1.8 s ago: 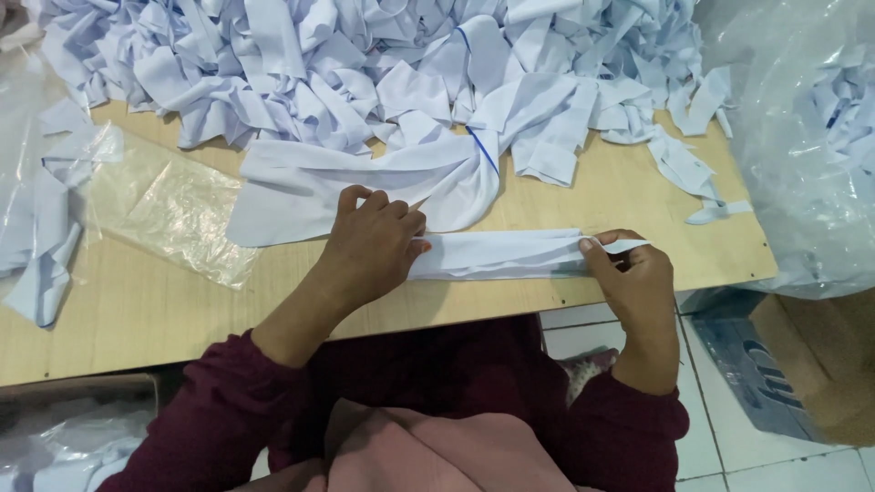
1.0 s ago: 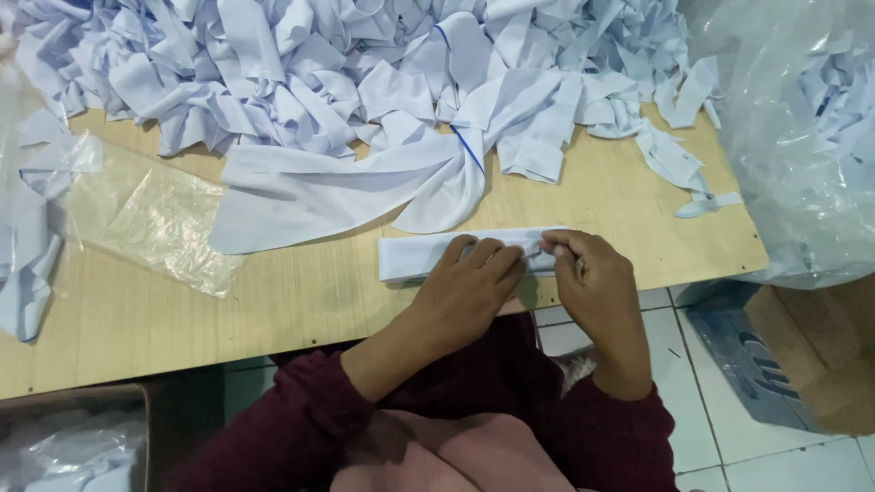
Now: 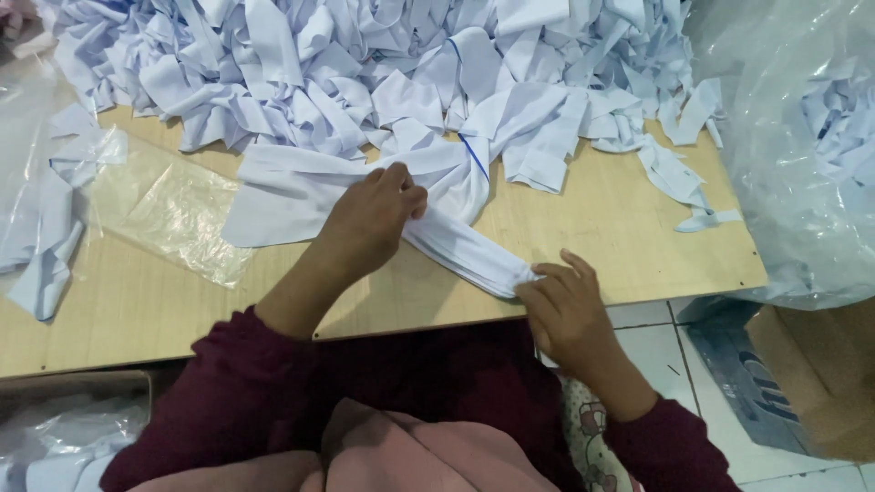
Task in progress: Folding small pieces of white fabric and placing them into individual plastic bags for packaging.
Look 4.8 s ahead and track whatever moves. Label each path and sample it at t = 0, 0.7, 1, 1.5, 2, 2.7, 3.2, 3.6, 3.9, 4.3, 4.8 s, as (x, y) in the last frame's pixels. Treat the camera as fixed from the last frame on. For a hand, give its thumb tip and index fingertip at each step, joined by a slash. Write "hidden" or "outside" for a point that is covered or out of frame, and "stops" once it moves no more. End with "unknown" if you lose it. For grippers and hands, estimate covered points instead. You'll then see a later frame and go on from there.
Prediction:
white fabric piece with dark edge: (465, 251) (468, 264) (468, 279) (478, 247) (486, 258) (488, 252) (494, 224) (496, 227) (477, 253) (416, 287) (404, 178)
small clear plastic bag: (167, 208) (167, 208) (167, 208) (167, 208) (167, 208) (167, 208) (167, 208) (167, 208) (167, 208) (167, 208) (274, 277)
left hand: (395, 217)/(413, 215) (470, 348)/(476, 324) (451, 347)/(459, 338) (457, 278)/(449, 286) (463, 297)/(467, 287) (470, 262)/(479, 237) (482, 213)/(467, 224) (484, 218)/(468, 202) (473, 248)/(466, 224) (325, 284)/(322, 256) (367, 322)/(356, 299)
right hand: (521, 290)/(516, 285) (492, 347)/(478, 333) (477, 359)/(472, 327) (498, 313)/(488, 270) (487, 327)/(497, 268) (482, 307)/(481, 291) (515, 204)/(510, 213) (505, 218)/(512, 215) (501, 251)/(506, 246) (434, 285)/(429, 267) (421, 180)/(416, 161)

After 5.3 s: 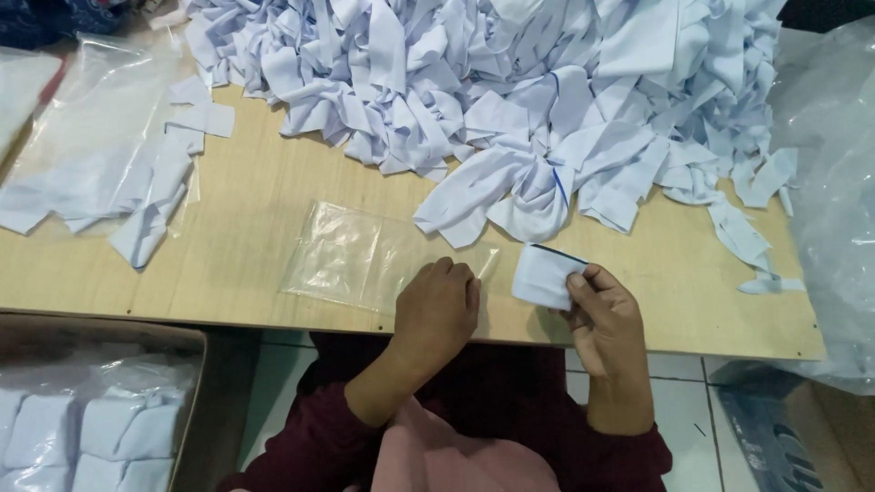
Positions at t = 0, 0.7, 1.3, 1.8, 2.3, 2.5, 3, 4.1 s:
white fabric piece with dark edge: (548, 277) (497, 262) (499, 166) (466, 177) (453, 181) (446, 189) (438, 200) (462, 133)
small clear plastic bag: (383, 262) (408, 294) (457, 255) (438, 247) (432, 240) (432, 234) (432, 226) (451, 153)
left hand: (475, 284)/(464, 290) (497, 284)/(502, 271) (479, 176)/(476, 176) (467, 167)/(461, 170) (457, 171)/(457, 176) (455, 166)/(454, 171) (441, 161)/(444, 153) (435, 132)/(434, 122)
right hand: (576, 280)/(576, 275) (508, 269)/(513, 252) (514, 154)/(515, 139) (487, 142)/(484, 155) (474, 162)/(477, 158) (468, 160)/(470, 158) (462, 165)/(465, 157) (487, 125)/(503, 121)

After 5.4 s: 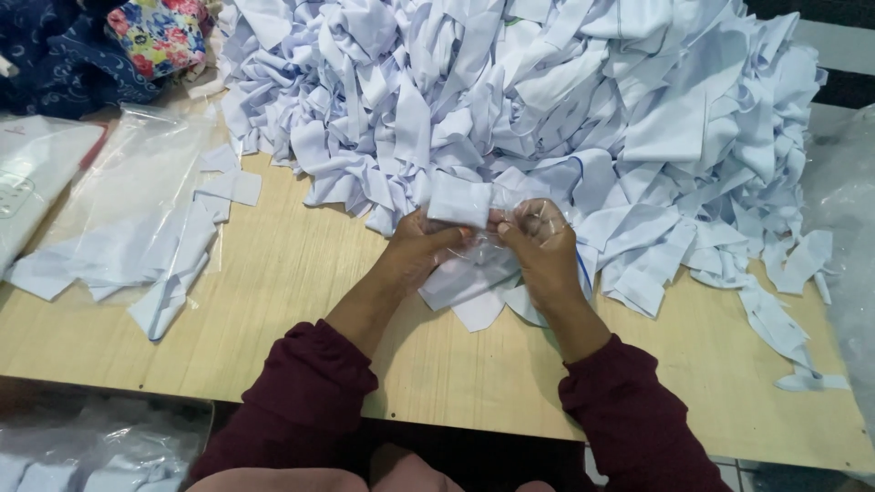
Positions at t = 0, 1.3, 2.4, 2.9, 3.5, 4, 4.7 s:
white fabric piece with dark edge: (459, 201) (470, 211) (410, 224) (303, 272) (302, 270) stops
large white fabric piece with blue edge: (485, 280) (485, 280) (485, 280) (485, 280) (497, 273) (514, 270) (506, 390)
small clear plastic bag: (485, 221) (546, 171) (456, 170) (376, 288) (382, 315) stops
left hand: (472, 227)/(464, 215) (491, 239)/(479, 216) (431, 224)/(422, 205) (307, 294)/(312, 256) (331, 242)/(348, 194) (459, 209)/(462, 213) (265, 321)/(280, 313)
right hand: (499, 225)/(515, 213) (495, 222)/(500, 211) (487, 254)/(486, 246) (567, 216)/(563, 210) (515, 238)/(508, 229) (557, 241)/(561, 222) (784, 349)/(777, 337)

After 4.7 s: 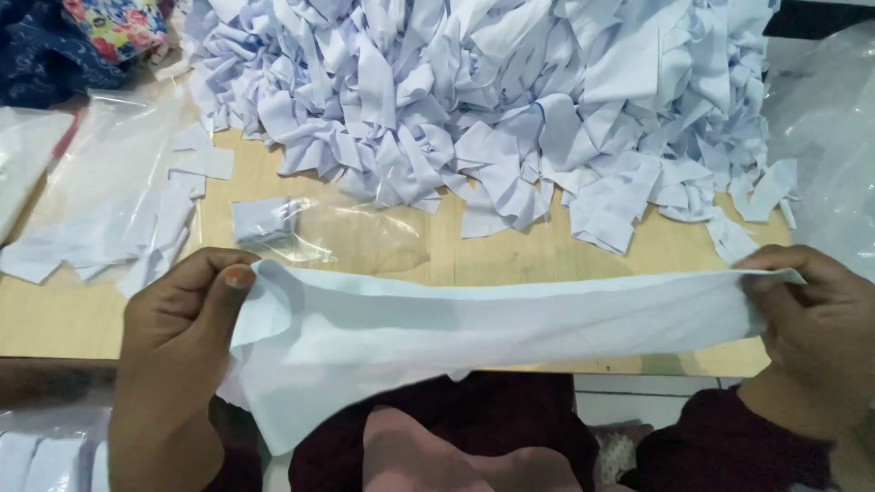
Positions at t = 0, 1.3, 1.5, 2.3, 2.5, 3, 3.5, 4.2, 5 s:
large white fabric piece with blue edge: (479, 325) (475, 312) (516, 320) (522, 314) (524, 314) (499, 300) (493, 326) stops
tapered white fabric scrap: (498, 175) (498, 175) (498, 175) (498, 175) (498, 175) (498, 175) (550, 180) (607, 305) (564, 266)
left hand: (244, 273)/(259, 267) (348, 308)/(345, 310) (484, 283)/(496, 274) (443, 259)/(436, 244) (451, 265)/(440, 253) (424, 244)/(418, 226) (427, 231)/(416, 213) (558, 255)/(559, 252) (422, 285)/(432, 269)
right hand: (744, 274)/(737, 264) (500, 392)/(472, 368) (568, 312)/(521, 285) (624, 329)/(611, 302) (628, 331)/(617, 314) (570, 259)/(575, 256) (585, 157)/(587, 156) (582, 239)/(585, 202) (721, 210)/(725, 196)

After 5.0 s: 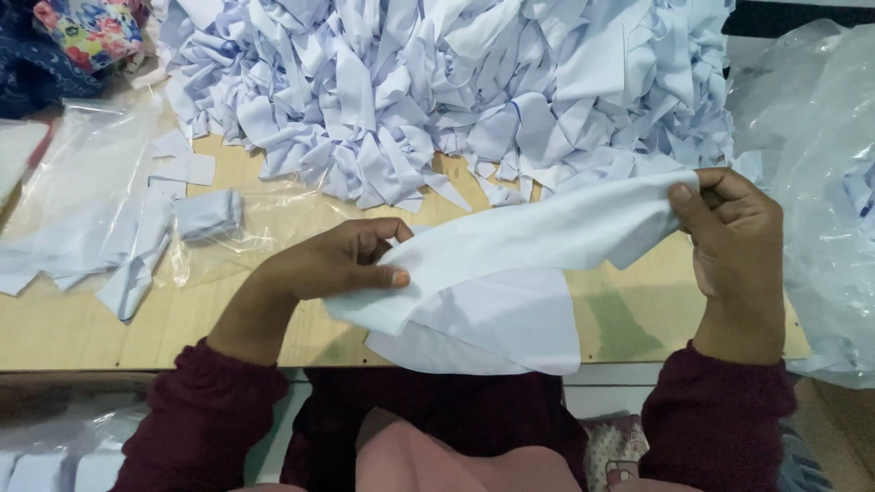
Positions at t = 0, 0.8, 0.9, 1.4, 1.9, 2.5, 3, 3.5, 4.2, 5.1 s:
large white fabric piece with blue edge: (479, 325) (479, 325) (479, 325) (479, 325) (479, 325) (479, 325) (476, 296) (467, 298) stops
tapered white fabric scrap: (526, 243) (481, 272) (474, 273) (445, 259) (448, 261) (458, 266) (478, 273) (470, 273) (474, 267) (474, 267)
left hand: (400, 278)/(409, 263) (345, 255)/(339, 253) (334, 247)/(330, 248) (290, 240)/(286, 237) (296, 240)/(296, 235) (340, 221)/(349, 217) (416, 235)/(401, 240) (403, 241)/(394, 249) (384, 322)/(392, 302) (380, 347)/(366, 315)
right hand: (680, 194)/(684, 181) (593, 288)/(593, 273) (589, 285)/(589, 267) (549, 288)/(549, 271) (544, 301)/(550, 283) (593, 294)/(593, 284) (534, 321)/(536, 305) (518, 316)/(516, 304) (564, 377)/(567, 357) (558, 381)/(554, 360)

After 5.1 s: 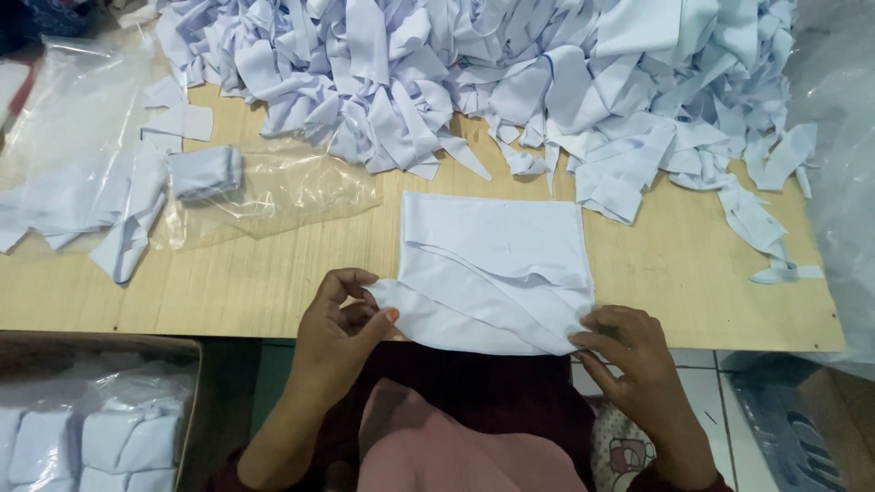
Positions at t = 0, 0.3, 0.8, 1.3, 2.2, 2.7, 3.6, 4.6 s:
large white fabric piece with blue edge: (492, 276) (493, 274) (497, 273) (495, 249) (496, 249) (500, 218) (483, 282) (524, 236)
left hand: (391, 318)/(377, 284) (369, 306)/(359, 285) (419, 330)/(435, 297) (417, 277)/(415, 271) (414, 296)/(410, 274) (405, 213)/(410, 205) (409, 324)/(398, 312) (494, 232)/(487, 225)
right hand: (577, 360)/(574, 339) (577, 358)/(575, 341) (578, 359)/(572, 341) (592, 274)/(583, 268) (579, 300)/(590, 275) (590, 211)/(586, 207) (482, 324)/(482, 311) (535, 223)/(558, 208)

